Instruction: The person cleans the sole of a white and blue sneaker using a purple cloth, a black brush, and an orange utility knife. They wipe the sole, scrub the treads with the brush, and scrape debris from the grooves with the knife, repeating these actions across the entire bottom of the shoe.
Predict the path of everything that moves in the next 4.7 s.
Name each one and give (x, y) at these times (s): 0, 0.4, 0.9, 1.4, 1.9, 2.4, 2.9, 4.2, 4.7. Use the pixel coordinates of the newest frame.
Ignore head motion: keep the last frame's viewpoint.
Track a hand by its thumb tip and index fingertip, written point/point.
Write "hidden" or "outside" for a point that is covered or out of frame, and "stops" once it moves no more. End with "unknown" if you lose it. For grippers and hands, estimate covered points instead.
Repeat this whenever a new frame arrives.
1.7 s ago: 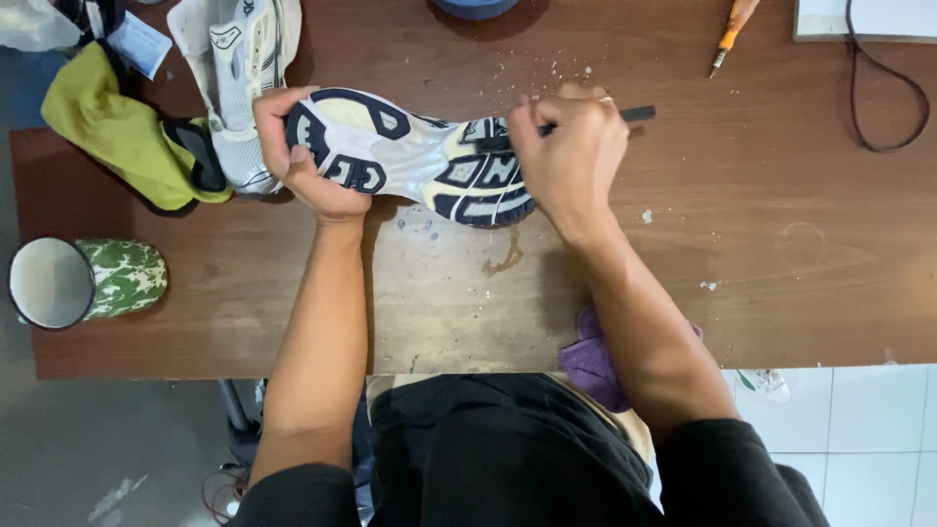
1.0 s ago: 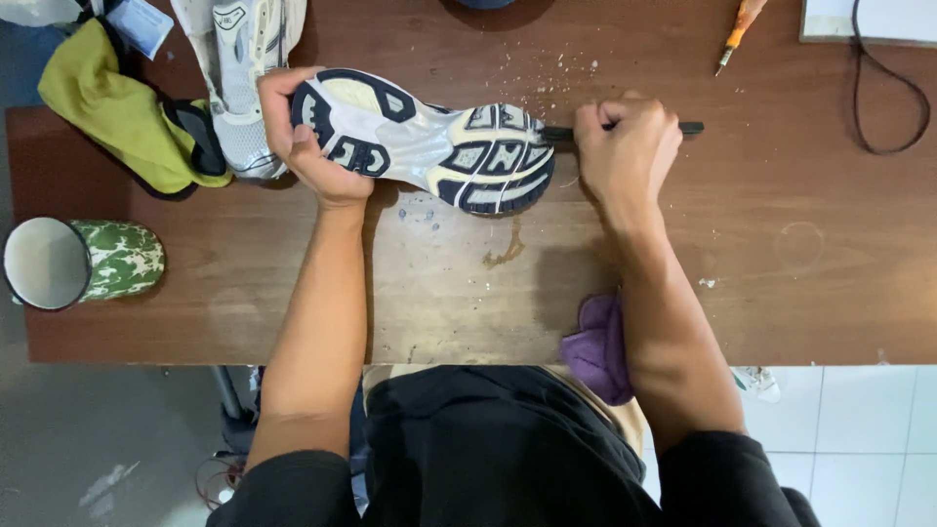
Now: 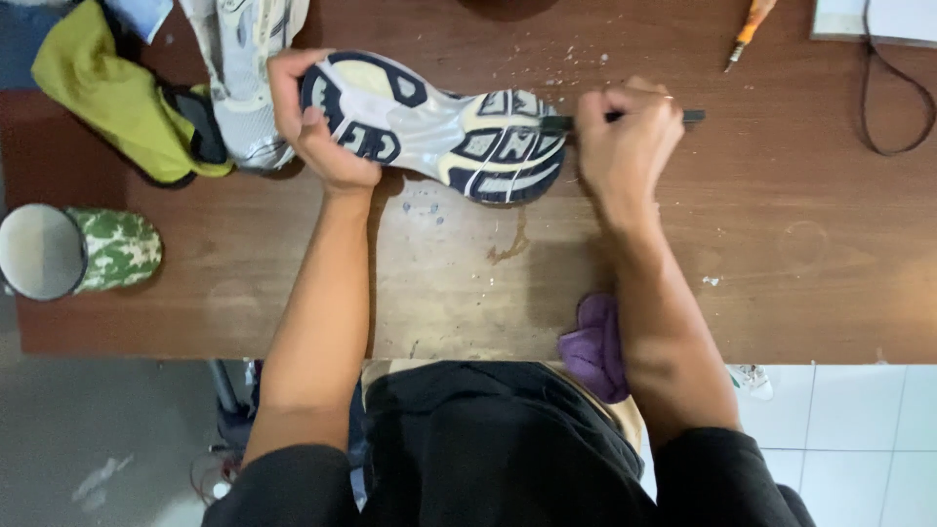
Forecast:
white sneaker with navy tread: (430, 132) (428, 134) (431, 135) (431, 132) (432, 135) (430, 136) (414, 148) (394, 176) (397, 179)
small black cleaning brush: (618, 119) (618, 120) (618, 118) (615, 112) (620, 112) (669, 114) hidden (493, 246) (509, 245)
purple cloth: (596, 348) (596, 348) (596, 348) (596, 348) (596, 348) (596, 348) (596, 348) (478, 214) (477, 213)
left hand: (305, 115)/(331, 70) (300, 113)/(331, 72) (304, 117)/(328, 74) (301, 112)/(332, 73) (306, 114)/(333, 72) (302, 113)/(329, 70) (287, 75)/(334, 47) (300, 78)/(365, 66) (298, 76)/(359, 65)
right hand: (597, 100)/(590, 139) (602, 106)/(611, 145) (600, 91)/(589, 131) (599, 94)/(597, 132) (603, 93)/(591, 128) (648, 93)/(641, 129) (626, 250)/(667, 242) (447, 214)/(445, 207) (470, 216)/(468, 207)

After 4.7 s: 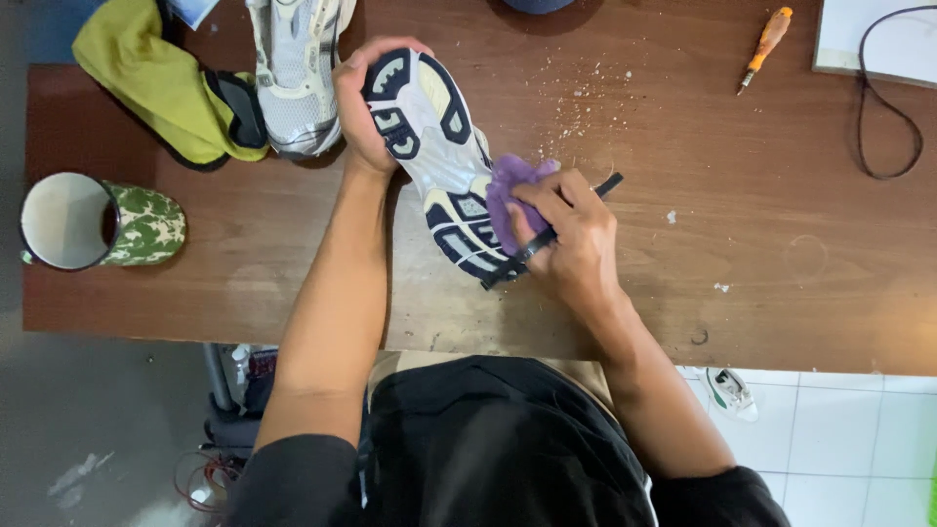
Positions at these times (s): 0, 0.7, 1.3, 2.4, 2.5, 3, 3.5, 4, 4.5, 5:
white sneaker with navy tread: (442, 165) (443, 169) (441, 169) (454, 170) (454, 170) (456, 165) (454, 167) (451, 165) (447, 165) (447, 147)
small black cleaning brush: (550, 233) (554, 232) (536, 228) (575, 255) (585, 263) (607, 272) (616, 273) (670, 272) (683, 246) (705, 142)
purple cloth: (524, 199) (520, 189) (515, 182) (573, 203) (578, 213) (586, 219) (595, 221) (645, 235) (644, 231) (678, 238)
left hand: (362, 57)/(419, 53) (360, 63)/(417, 56) (357, 64)/(413, 57) (373, 73)/(428, 62) (375, 69)/(430, 63) (367, 66)/(421, 55) (363, 69)/(419, 58) (362, 62)/(415, 54) (372, 44)/(431, 51) (361, 33)/(422, 31)
right hand: (515, 203)/(513, 194) (496, 242)/(503, 188) (493, 209)/(492, 187) (536, 229)/(526, 215) (545, 236)/(535, 223) (575, 237)/(566, 225) (580, 237)/(581, 217) (645, 266)/(627, 247) (637, 215)/(654, 241) (676, 142)/(702, 141)

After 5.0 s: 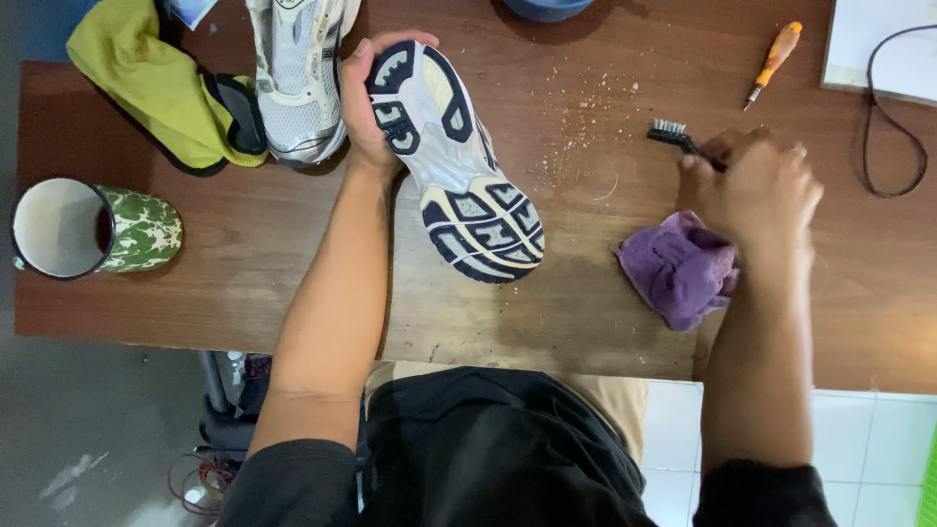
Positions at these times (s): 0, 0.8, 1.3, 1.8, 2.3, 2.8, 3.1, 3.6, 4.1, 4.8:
orange-handled utility knife: (775, 62) (582, 219) (568, 210) (557, 200) (568, 219) (566, 254) (572, 252) (559, 258) (566, 255) (575, 231)
left hand: (365, 46)/(428, 45) (350, 38)/(416, 39) (349, 44)/(417, 42) (346, 50)/(409, 45) (349, 52)/(412, 45) (347, 51)/(405, 45) (348, 51)/(413, 48) (346, 57)/(411, 50) (345, 52)/(412, 52) (345, 51)/(393, 49)
right hand: (681, 158)/(707, 158) (548, 220)/(561, 203) (533, 212)/(527, 207) (530, 210)/(530, 213) (530, 219)/(527, 217) (530, 242)/(520, 229) (521, 240)/(527, 238) (525, 246)/(515, 236) (521, 244)/(519, 243) (532, 230)/(528, 231)

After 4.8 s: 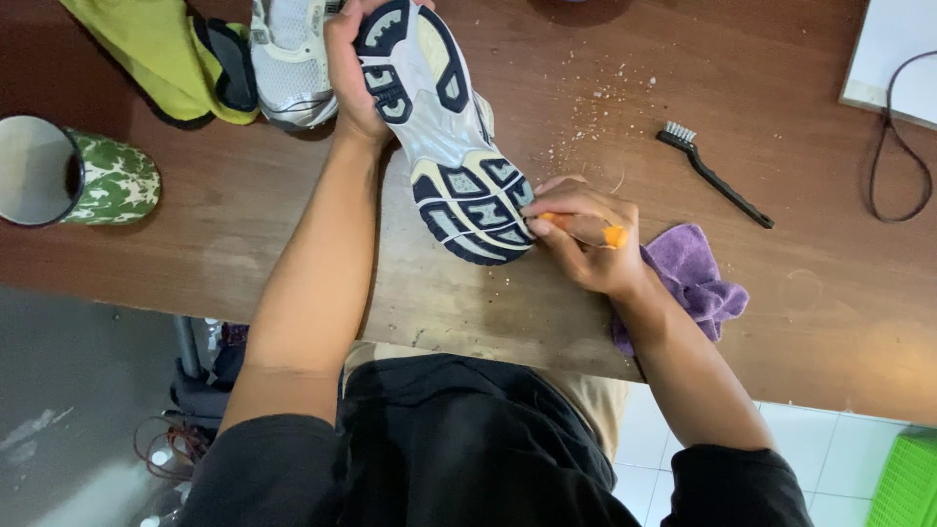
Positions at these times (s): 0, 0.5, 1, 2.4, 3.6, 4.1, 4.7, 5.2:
white sneaker with navy tread: (438, 133) (441, 133) (450, 134) (451, 129) (461, 124) (452, 124) (465, 150) (499, 207)
small black cleaning brush: (714, 179) (714, 179) (714, 179) (606, 189) hidden outside outside (630, 42)
orange-handled utility knife: (578, 227) (561, 201) (612, 175) (638, 121) stops
left hand: (349, 5)/(403, 9) (351, 6)/(417, 10) (357, 2)/(411, 5) (351, 3)/(422, 6) outside outside (405, 19)/(469, 24) (487, 83)/(540, 108)
right hand: (532, 221)/(528, 221) (520, 203)/(526, 212) (573, 187)/(565, 211) (592, 179)/(598, 187) outside outside outside (607, 30)/(623, 73)

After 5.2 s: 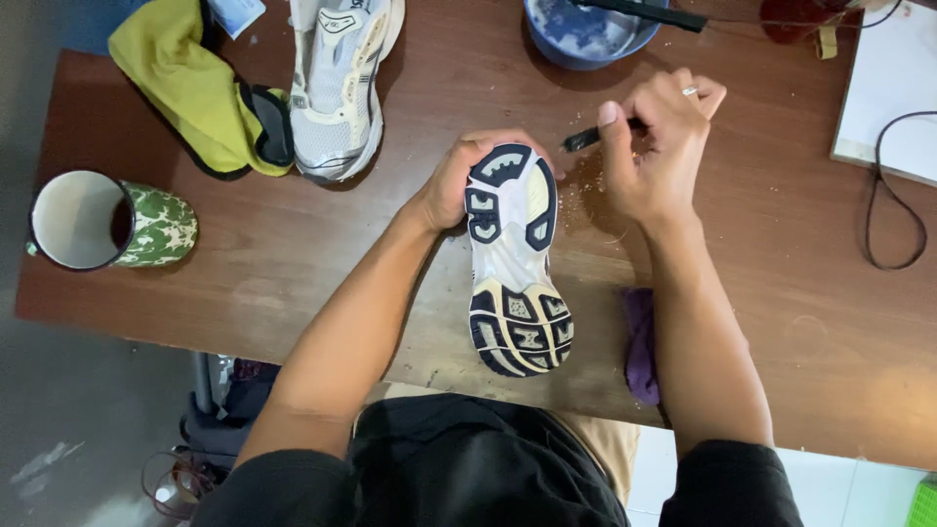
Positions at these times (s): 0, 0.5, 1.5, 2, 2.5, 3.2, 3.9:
white sneaker with navy tread: (514, 259) (511, 256) (508, 248) (482, 257) (482, 258) (487, 257) (495, 263)
small black cleaning brush: (632, 123) (632, 152) (611, 153) (592, 177) (584, 183) (604, 169) (603, 170)
left hand: (504, 150)/(551, 170) (495, 137)/(531, 167) (489, 138)/(509, 167) (492, 133)/(522, 176) (495, 141)/(526, 178) (495, 142)/(529, 176) (503, 157)/(499, 185)
right hand: (612, 108)/(626, 141) (597, 125)/(616, 174) (571, 144)/(594, 183) (531, 178)/(571, 212) (533, 184)/(566, 214) (545, 171)/(579, 206) (558, 160)/(578, 201)

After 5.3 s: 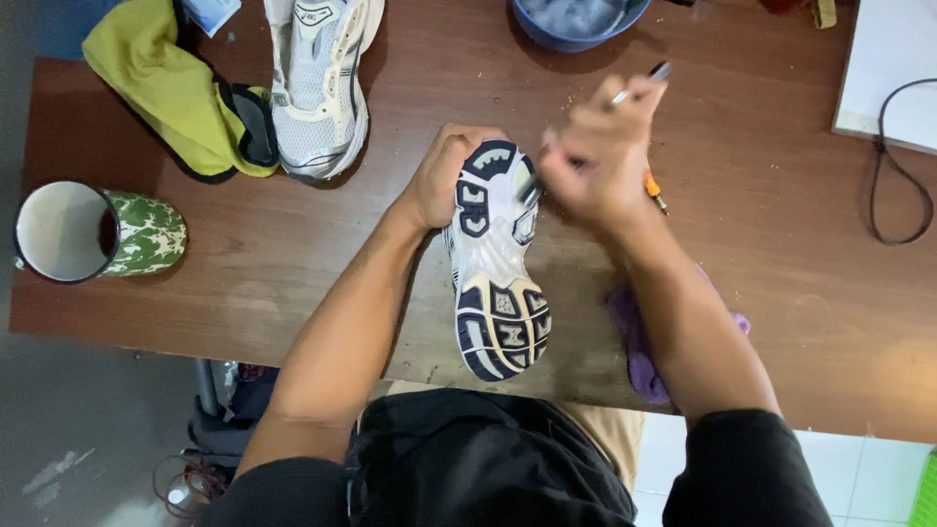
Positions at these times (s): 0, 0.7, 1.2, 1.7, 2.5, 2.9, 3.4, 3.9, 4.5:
white sneaker with navy tread: (496, 259) (494, 261) (493, 266) (496, 261) (493, 264) (484, 262) (451, 267) stops
small black cleaning brush: (593, 133) (597, 117) (606, 113) (598, 106) (589, 129) (610, 112) (594, 146) (612, 135) (577, 179)
left hand: (500, 159)/(502, 179) (500, 160)/(497, 178) (502, 163)/(504, 181) (505, 165)/(499, 183) (508, 167)/(499, 183) (511, 176)/(501, 185) (507, 165)/(501, 202) (503, 199)/(503, 207) (496, 155)/(526, 187)
right hand: (548, 129)/(575, 169) (550, 114)/(577, 154) (561, 105)/(585, 141) (552, 108)/(577, 146) (545, 128)/(570, 164) (565, 113)/(590, 155) (538, 147)/(568, 183) (555, 139)/(583, 176) (527, 182)/(563, 208)

